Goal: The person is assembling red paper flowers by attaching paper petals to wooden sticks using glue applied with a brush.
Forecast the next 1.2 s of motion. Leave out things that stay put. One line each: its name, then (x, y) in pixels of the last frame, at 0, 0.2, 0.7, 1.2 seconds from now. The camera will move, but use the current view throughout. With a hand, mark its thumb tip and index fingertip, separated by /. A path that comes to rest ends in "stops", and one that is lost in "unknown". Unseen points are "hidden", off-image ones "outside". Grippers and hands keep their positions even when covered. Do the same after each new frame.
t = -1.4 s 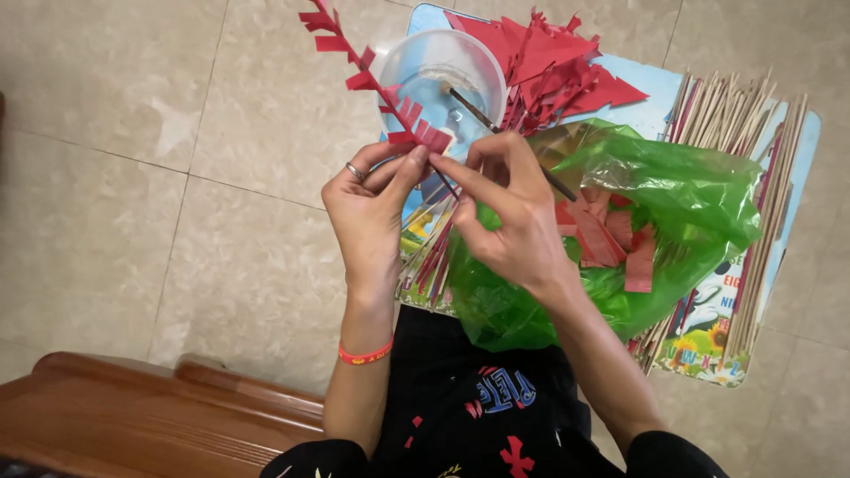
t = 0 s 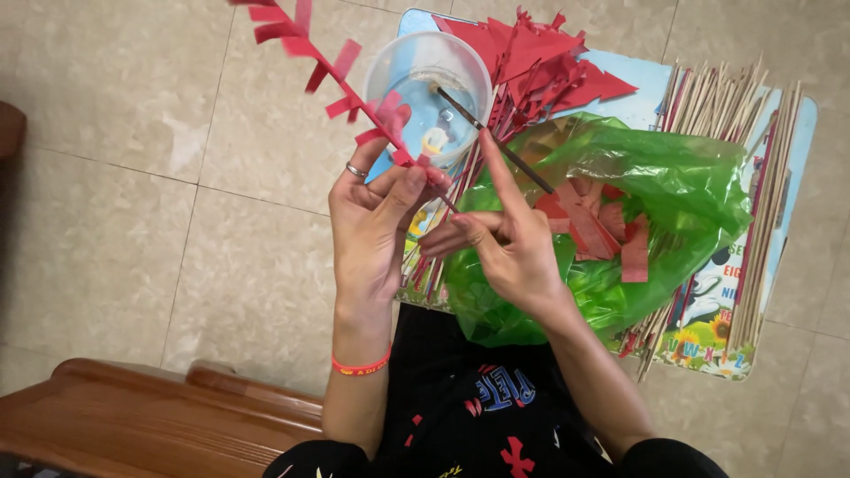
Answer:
wooden stick wrapped with red fringed paper: (359, 102) (357, 104) (376, 104) (357, 113)
left hand: (417, 170)/(401, 120) (412, 179)/(402, 112) (385, 180)/(411, 120) (449, 236)/(448, 215)
right hand: (458, 217)/(492, 132) (467, 217)/(485, 136) (487, 220)/(465, 147) (499, 260)/(519, 168)

